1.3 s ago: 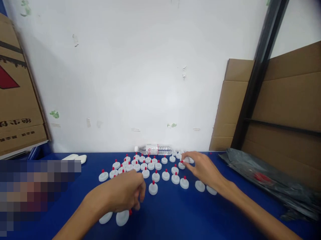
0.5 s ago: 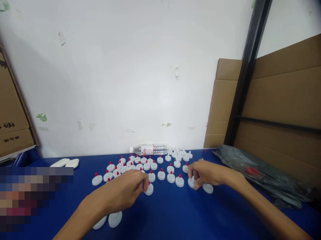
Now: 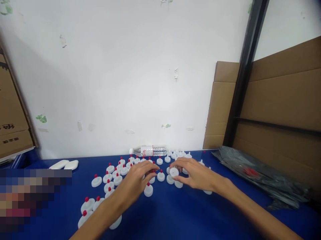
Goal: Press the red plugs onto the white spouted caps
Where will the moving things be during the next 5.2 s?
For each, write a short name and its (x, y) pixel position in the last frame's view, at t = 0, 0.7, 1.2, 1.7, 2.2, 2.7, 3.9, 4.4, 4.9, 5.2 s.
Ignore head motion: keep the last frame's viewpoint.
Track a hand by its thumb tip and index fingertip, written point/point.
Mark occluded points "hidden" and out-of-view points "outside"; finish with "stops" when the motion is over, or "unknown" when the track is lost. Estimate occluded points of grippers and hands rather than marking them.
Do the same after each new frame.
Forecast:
white spouted cap: (174, 172) (170, 178) (170, 176) (169, 180) (189, 161) (193, 180) stops
white spouted cap: (200, 169) (200, 169) (200, 169) (200, 169) (200, 169) (200, 169) (171, 184) (171, 184) (170, 186) (187, 161)
small red plug: (159, 169) (164, 180) (164, 175) (175, 167) (184, 160) (194, 174) stops
small red plug: hidden hidden hidden hidden hidden hidden (162, 179) (164, 181) (176, 167) (183, 160)
left hand: (156, 173)/(161, 172) (164, 179)/(168, 182) (162, 176)/(166, 174) (163, 176)/(161, 192) (138, 170)/(138, 174) (132, 195)/(133, 196) (164, 181)/(163, 182) (167, 182)/(164, 194) (169, 184)/(163, 198) (134, 167)/(135, 172)
right hand: (175, 177)/(171, 171) (167, 187)/(165, 176) (167, 184)/(164, 172) (167, 189)/(165, 173) (185, 161)/(186, 160) (194, 154)/(194, 159) (171, 193)/(166, 183) (172, 193)/(166, 177) (172, 193)/(164, 181) (186, 162)/(184, 160)

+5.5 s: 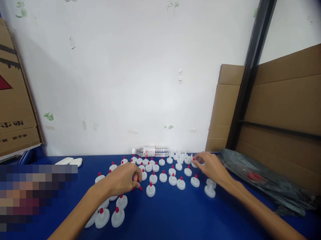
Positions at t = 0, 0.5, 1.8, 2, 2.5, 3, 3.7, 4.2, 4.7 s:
white spouted cap: (204, 167) (204, 167) (185, 169) (178, 185) (179, 185) (177, 183) (176, 184) (197, 164) (197, 166)
left hand: (139, 186)/(140, 185) (139, 178)/(141, 180) (158, 176)/(165, 175) (166, 187)/(176, 185) (168, 191)/(177, 192) (166, 190)/(172, 189) (167, 184)/(171, 191) (132, 173)/(134, 177) (136, 177)/(137, 180)
right hand: (194, 160)/(195, 161) (204, 159)/(207, 163) (184, 171)/(178, 163) (176, 192)/(169, 173) (174, 193)/(169, 175) (175, 191)/(168, 175) (180, 189)/(168, 175) (194, 156)/(191, 156) (202, 156)/(203, 161)

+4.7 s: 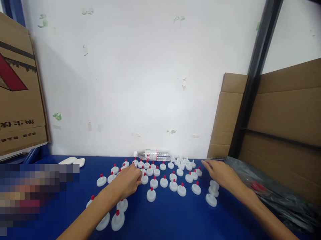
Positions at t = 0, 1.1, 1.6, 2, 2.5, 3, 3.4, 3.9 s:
white spouted cap: (215, 184) (177, 185) (178, 190) (176, 193) (210, 167) (206, 178) stops
white spouted cap: (214, 191) (214, 191) (214, 191) (214, 191) (214, 191) (214, 191) (212, 186) (185, 175)
small red plug: hidden hidden (171, 186) (190, 174) (205, 164) (207, 173) stops
left hand: (137, 181)/(138, 184) (166, 182)/(171, 181) (170, 186)/(170, 195) (170, 190)/(169, 200) (137, 178)/(136, 184) (137, 180)/(136, 186) (143, 168)/(144, 173) (161, 177)/(166, 175)
right hand: (204, 163)/(204, 168) (178, 192)/(173, 175) (177, 197)/(172, 183) (176, 200)/(168, 185) (206, 166)/(206, 167) (206, 177)/(212, 182) (214, 187)/(212, 184) (184, 179)/(179, 171)

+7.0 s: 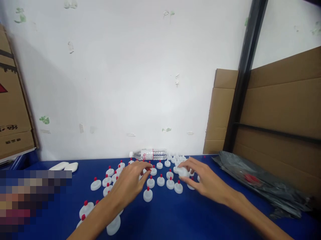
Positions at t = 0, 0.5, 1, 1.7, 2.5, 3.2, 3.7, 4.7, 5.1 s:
white spouted cap: (183, 172) (173, 185) (175, 185) (177, 181) (177, 205) stops
white spouted cap: (176, 169) (176, 169) (176, 169) (176, 169) (176, 169) (176, 168) (172, 187) (172, 196) (179, 167)
small red plug: (150, 169) (166, 182) (169, 184) (172, 182) (177, 197) stops
small red plug: hidden hidden hidden hidden hidden hidden (165, 181) (174, 166) (176, 161)
left hand: (148, 170)/(152, 170) (166, 182)/(171, 185) (169, 183)/(172, 185) (161, 182)/(162, 184) (127, 195)/(132, 200) (145, 171)/(148, 173) (163, 183)/(170, 185) (164, 188)/(161, 205) (146, 164)/(145, 173)
right hand: (183, 177)/(180, 170) (175, 191)/(168, 177) (176, 192)/(169, 175) (176, 185)/(172, 181) (179, 179)/(175, 177) (178, 175)/(174, 168) (172, 196)/(169, 192) (182, 203)/(177, 216) (179, 171)/(173, 166)

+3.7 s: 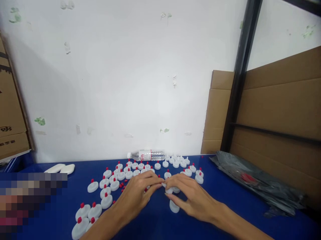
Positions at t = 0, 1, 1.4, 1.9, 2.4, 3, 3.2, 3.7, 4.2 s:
white spouted cap: (170, 187) (169, 197) (177, 167) (175, 175) stops
white spouted cap: (187, 161) (187, 161) (187, 161) (187, 161) (187, 157) (161, 183) (161, 181) (161, 182) (163, 184)
small red plug: (162, 181) (171, 167) (174, 162) (175, 170) stops
left hand: (160, 184)/(168, 185) (162, 188)/(159, 206) (144, 166)/(143, 174) (121, 193)/(128, 189) (130, 183)/(131, 187) (154, 180)/(158, 182) (154, 181)/(159, 182) (152, 182)/(156, 185) (156, 183)/(155, 198)
right hand: (170, 197)/(167, 193) (180, 204)/(174, 217) (177, 171)/(171, 167) (187, 152)/(184, 158) (184, 152)/(186, 155) (160, 188)/(159, 180) (162, 188)/(162, 184) (162, 189)/(164, 187) (172, 190)/(167, 200)

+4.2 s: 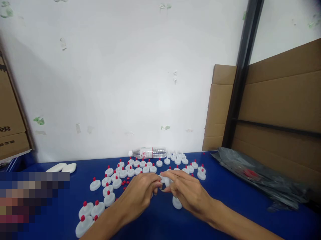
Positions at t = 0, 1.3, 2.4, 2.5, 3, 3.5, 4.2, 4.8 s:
white spouted cap: (166, 181) hidden (191, 161) stops
white spouted cap: (185, 161) (186, 161) (166, 179) (168, 179) (166, 179) (183, 158) (183, 163) (183, 163)
left hand: (159, 180)/(158, 196) (131, 181)/(132, 185) (160, 179)/(165, 181) (160, 179)/(165, 180) (161, 177)/(162, 187) (124, 191)/(127, 190) (128, 185)/(129, 189) (135, 177)/(139, 181)
right hand: (174, 187)/(170, 196) (185, 158)/(183, 161) (171, 186)/(167, 182) (171, 185)/(168, 183) (171, 184)/(163, 186) (184, 156)/(179, 156) (184, 158)/(186, 166) (180, 162)/(175, 162)

